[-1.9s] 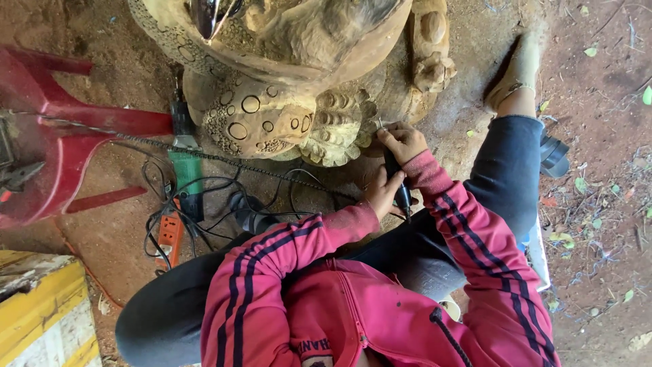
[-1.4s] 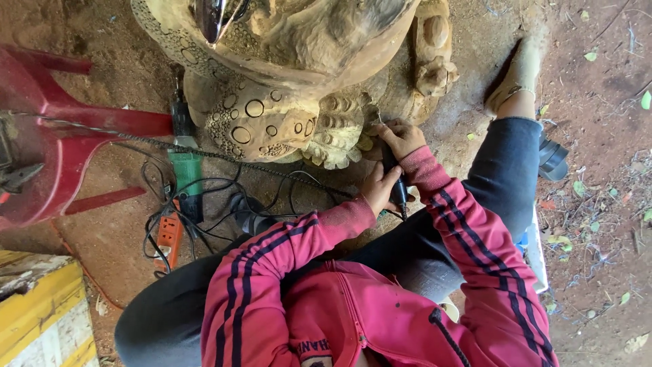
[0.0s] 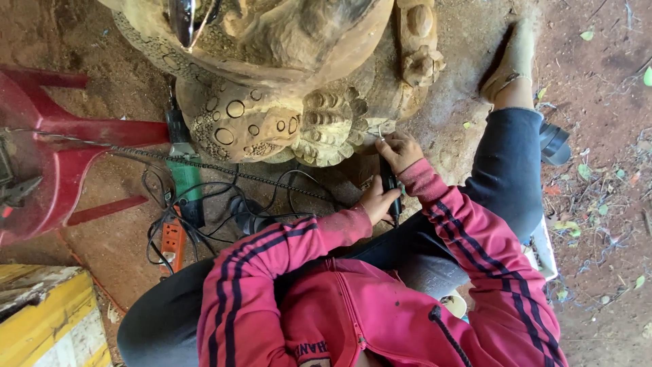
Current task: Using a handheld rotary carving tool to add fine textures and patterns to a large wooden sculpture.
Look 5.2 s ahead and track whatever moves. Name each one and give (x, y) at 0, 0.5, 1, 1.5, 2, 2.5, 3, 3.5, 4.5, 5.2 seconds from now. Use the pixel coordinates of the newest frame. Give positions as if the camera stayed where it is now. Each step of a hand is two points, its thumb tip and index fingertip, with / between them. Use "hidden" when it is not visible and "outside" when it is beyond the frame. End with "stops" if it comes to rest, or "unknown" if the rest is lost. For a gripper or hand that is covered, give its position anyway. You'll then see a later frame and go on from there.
black handheld rotary carving tool: (388, 177) (355, 195) (343, 190) (341, 188) (340, 188) (340, 187) (340, 187) (343, 190) (344, 181) (345, 179)
left hand: (401, 188)/(390, 185) (363, 202)/(353, 198) (352, 190)/(345, 195) (348, 190)/(342, 193) (346, 190)/(340, 192) (347, 188)/(341, 192) (347, 187)/(341, 192) (350, 192)/(343, 196) (353, 183)/(345, 186) (355, 182)/(347, 184)
right hand: (377, 142)/(382, 153) (358, 162)/(362, 172) (347, 155)/(349, 171) (342, 155)/(349, 173) (343, 154)/(350, 173) (343, 153)/(348, 173) (342, 152)/(349, 172) (344, 154)/(349, 173) (350, 148)/(350, 169) (355, 147)/(349, 162)

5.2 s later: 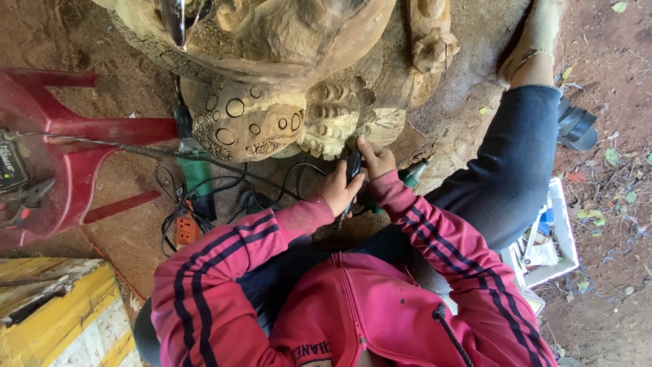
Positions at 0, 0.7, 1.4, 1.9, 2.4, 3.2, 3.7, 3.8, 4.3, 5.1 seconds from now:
black handheld rotary carving tool: (352, 173) (352, 174) (357, 196) (352, 186) (348, 194) (327, 195) (331, 194) stops
left hand: (362, 175)/(354, 178) (362, 174)/(355, 181) (365, 198)/(355, 197) (360, 188)/(352, 183) (358, 202)/(349, 192) (334, 206)/(320, 189) (340, 205)/(328, 196) (340, 205)/(329, 198) (342, 207)/(330, 201) (348, 207)/(332, 195)
right hand: (361, 140)/(356, 155) (355, 139)/(353, 157) (351, 158)/(354, 174) (352, 149)/(354, 168) (344, 165)/(353, 176) (326, 173)/(337, 182) (330, 168)/(335, 177) stops

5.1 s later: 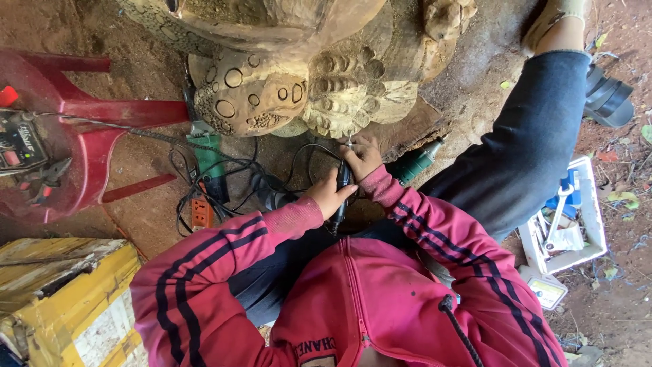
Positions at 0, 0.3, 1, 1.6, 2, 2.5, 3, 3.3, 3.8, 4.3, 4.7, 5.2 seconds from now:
black handheld rotary carving tool: (343, 178) (340, 180) (339, 185) (338, 181) (336, 180) (346, 186) (358, 169) (361, 167) (365, 165) (368, 159) (367, 162) (404, 150)
left hand: (357, 190)/(342, 179) (354, 190)/(338, 179) (351, 194)/(337, 186) (348, 191)/(336, 185) (345, 187)/(336, 184) (358, 197)/(342, 186) (364, 175)/(354, 168) (372, 173)/(360, 167) (374, 165)/(362, 163) (374, 168)/(363, 160) (373, 170)/(362, 165) (415, 150)/(406, 147)
right hand: (340, 148)/(346, 162) (335, 151)/(342, 165) (332, 159)/(338, 166) (332, 152)/(337, 165) (330, 151)/(333, 160) (341, 157)/(348, 169) (361, 134)/(363, 147) (363, 129)/(365, 144) (355, 134)/(363, 143) (364, 132)/(368, 141) (361, 135)/(366, 142) (397, 110)/(403, 123)

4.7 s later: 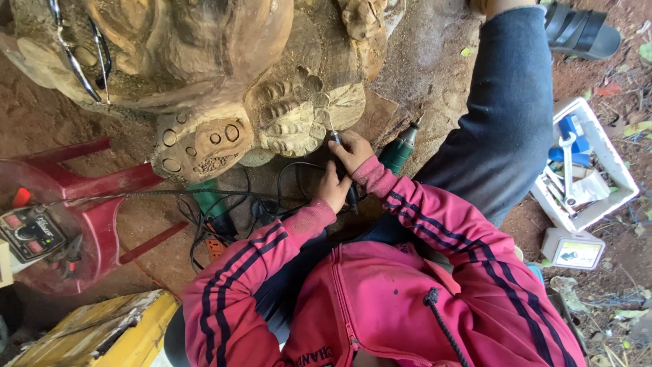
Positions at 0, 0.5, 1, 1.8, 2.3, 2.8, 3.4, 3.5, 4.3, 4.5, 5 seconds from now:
black handheld rotary carving tool: (343, 167) (371, 148) (390, 101) (388, 93) (388, 93) (388, 94) (386, 96) (382, 94) (378, 79) stops
left hand: (351, 173)/(342, 170) (379, 146)/(374, 144) (389, 93)/(387, 92) (387, 86)/(388, 83) (385, 85)/(385, 82) (393, 88)/(390, 85) (390, 93)/(388, 91) (389, 90)/(384, 89) (380, 81)/(384, 81) stops
right hand: (328, 143)/(337, 149) (352, 113)/(364, 122) (360, 71)/(377, 72) (359, 60)/(375, 64) (358, 55)/(376, 61) (358, 59)/(374, 65) (358, 62)/(374, 69) (359, 58)/(374, 68) (361, 43)/(374, 59) stops

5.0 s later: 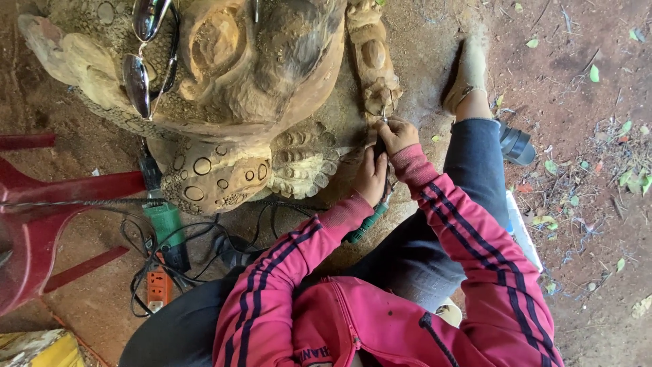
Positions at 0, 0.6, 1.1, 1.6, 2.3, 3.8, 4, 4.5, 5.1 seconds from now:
black handheld rotary carving tool: (380, 152) (375, 145) (374, 142) (380, 149) (382, 149) (377, 181) (368, 191) (292, 229) (273, 227)
left hand: (381, 152)/(383, 152) (378, 149)/(375, 143) (379, 147)/(375, 143) (383, 156)/(382, 153) (386, 155)/(383, 146) (381, 180)/(378, 168) (379, 191)/(374, 183) (297, 241)/(290, 228) (280, 236)/(273, 225)
right hand: (376, 121)/(382, 137) (372, 115)/(379, 133) (372, 115)/(376, 132) (375, 120)/(381, 134) (379, 121)/(386, 133) (365, 144)/(372, 158) (353, 157)/(360, 171) (291, 213)/(294, 223) (271, 207)/(282, 220)

